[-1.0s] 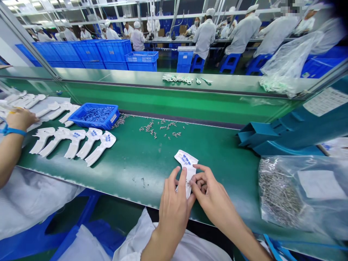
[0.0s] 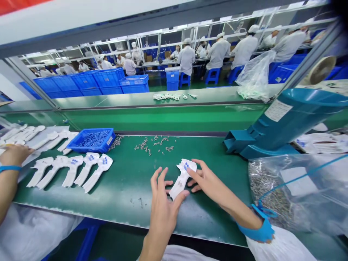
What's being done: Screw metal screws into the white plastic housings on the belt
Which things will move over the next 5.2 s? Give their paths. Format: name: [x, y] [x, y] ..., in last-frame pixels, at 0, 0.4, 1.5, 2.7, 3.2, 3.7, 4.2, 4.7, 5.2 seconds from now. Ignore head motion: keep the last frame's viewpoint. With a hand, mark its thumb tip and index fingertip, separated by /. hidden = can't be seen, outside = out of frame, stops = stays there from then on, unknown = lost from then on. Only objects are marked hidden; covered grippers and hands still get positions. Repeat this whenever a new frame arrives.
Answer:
white plastic housing with blue buttons: [182, 178] [186, 176] [173, 161] [184, 118] stops
white plastic housing with blue buttons: [99, 170] [99, 170] [99, 170] [99, 170] [106, 174] [173, 178] stops
left hand: [183, 188]/[168, 168] [191, 194]/[176, 171] [157, 167]/[159, 157] [161, 128]/[158, 121] [110, 188]/[103, 178] [185, 202]/[176, 179] [191, 197]/[175, 169] [197, 198]/[175, 168] [197, 201]/[174, 168]
right hand: [187, 166]/[190, 160] [185, 180]/[194, 159] [201, 147]/[200, 146] [195, 154]/[190, 152] [175, 149]/[172, 149] [191, 155]/[189, 157] [179, 179]/[179, 184] stops

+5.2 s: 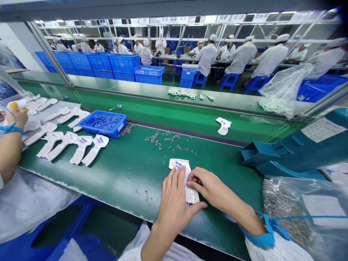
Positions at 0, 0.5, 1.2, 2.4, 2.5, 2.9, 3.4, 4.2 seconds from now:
white plastic housing with blue buttons: [187, 178] [187, 177] [184, 177] [185, 177] [185, 177] [185, 177] [185, 177] [178, 178]
left hand: [205, 206]/[186, 168] [203, 204]/[185, 167] [203, 200]/[183, 167] [204, 203]/[185, 168] [204, 202]/[185, 167] [203, 200]/[186, 167] [202, 201]/[186, 167] [178, 195]/[177, 172]
right hand: [189, 180]/[191, 184] [198, 162]/[196, 162] [194, 180]/[194, 186] [188, 181]/[189, 188] [187, 182]/[189, 188] [191, 175]/[190, 177] [188, 182]/[188, 175] [232, 149]/[206, 151]

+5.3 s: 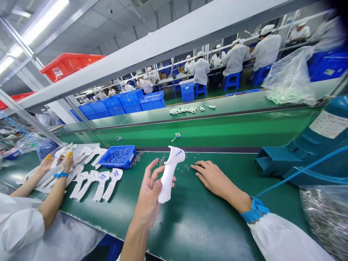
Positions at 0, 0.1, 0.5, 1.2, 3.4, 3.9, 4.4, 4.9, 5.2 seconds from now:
white plastic housing with blue buttons: [170, 170] [176, 168] [186, 169] [193, 171] [205, 155] stops
white plastic housing with blue buttons: [113, 183] [113, 183] [113, 183] [113, 183] [113, 183] [113, 183] [176, 211] [189, 218] [189, 218]
white plastic housing with blue buttons: [101, 184] [101, 184] [101, 184] [101, 184] [101, 184] [102, 185] [155, 205] [169, 203] [169, 203]
left hand: [161, 178]/[159, 159] [161, 177]/[163, 158] [182, 183]/[167, 161] [188, 183]/[173, 164] [193, 258]/[184, 204] [117, 185]/[114, 180] [182, 225]/[173, 203] [181, 229]/[187, 241] [184, 227]/[190, 245]
right hand: [198, 173]/[191, 168] [199, 173]/[192, 171] [194, 172]/[190, 180] [196, 176]/[196, 182] [202, 228]/[192, 194] [193, 182]/[192, 167] [212, 182]/[207, 179] [212, 177]/[209, 174] [219, 178]/[223, 188]

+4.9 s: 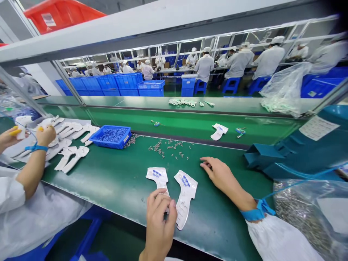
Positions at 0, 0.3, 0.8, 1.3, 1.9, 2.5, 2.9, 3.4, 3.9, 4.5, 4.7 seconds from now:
white plastic housing with blue buttons: [185, 196] [185, 196] [185, 196] [185, 196] [185, 196] [185, 196] [186, 192] [196, 188] [197, 189] [192, 186] [191, 185]
left hand: [171, 204]/[175, 213] [175, 201]/[179, 215] [178, 205]/[187, 206] [180, 204]/[186, 220] [195, 194]/[198, 181] [170, 196]/[163, 222] [176, 218]/[186, 212] [209, 220]/[213, 210] [206, 216]/[212, 210] [206, 210]/[197, 180] [207, 209]/[197, 180]
right hand: [202, 164]/[200, 162] [211, 164]/[212, 173] [213, 173]/[212, 179] [214, 168]/[219, 185] [211, 196]/[191, 186] [205, 166]/[208, 171] [213, 171]/[210, 173] [217, 199]/[215, 200] [209, 208]/[204, 210] [199, 195]/[194, 195] [199, 194]/[195, 195]

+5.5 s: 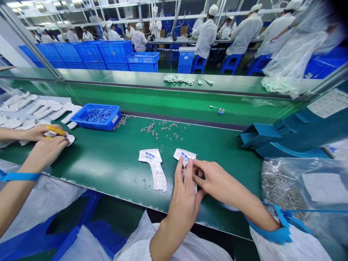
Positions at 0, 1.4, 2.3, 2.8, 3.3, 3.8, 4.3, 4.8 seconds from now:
left hand: [200, 186]/[191, 161] [203, 186]/[183, 159] [201, 184]/[182, 159] [199, 184]/[182, 159] [200, 187]/[187, 161] stops
right hand: [193, 172]/[190, 177] [182, 139]/[182, 139] [187, 156]/[180, 157] [189, 156]/[186, 156] [197, 178]/[194, 182] [197, 177]/[192, 176] [197, 174]/[191, 173] [194, 172]/[191, 171]

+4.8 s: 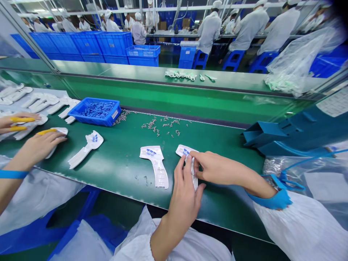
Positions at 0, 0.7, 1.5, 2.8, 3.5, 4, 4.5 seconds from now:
white plastic housing with blue buttons: [192, 162] [192, 162] [201, 96] [221, 106] stops
white plastic housing with blue buttons: [156, 162] [156, 162] [156, 162] [155, 157] [182, 163] stops
right hand: [196, 169]/[194, 168] [199, 163]/[197, 157] [211, 142]/[207, 144] [191, 143]/[184, 141] [216, 171]/[208, 166] [220, 174]/[214, 174] [186, 168]/[183, 165]

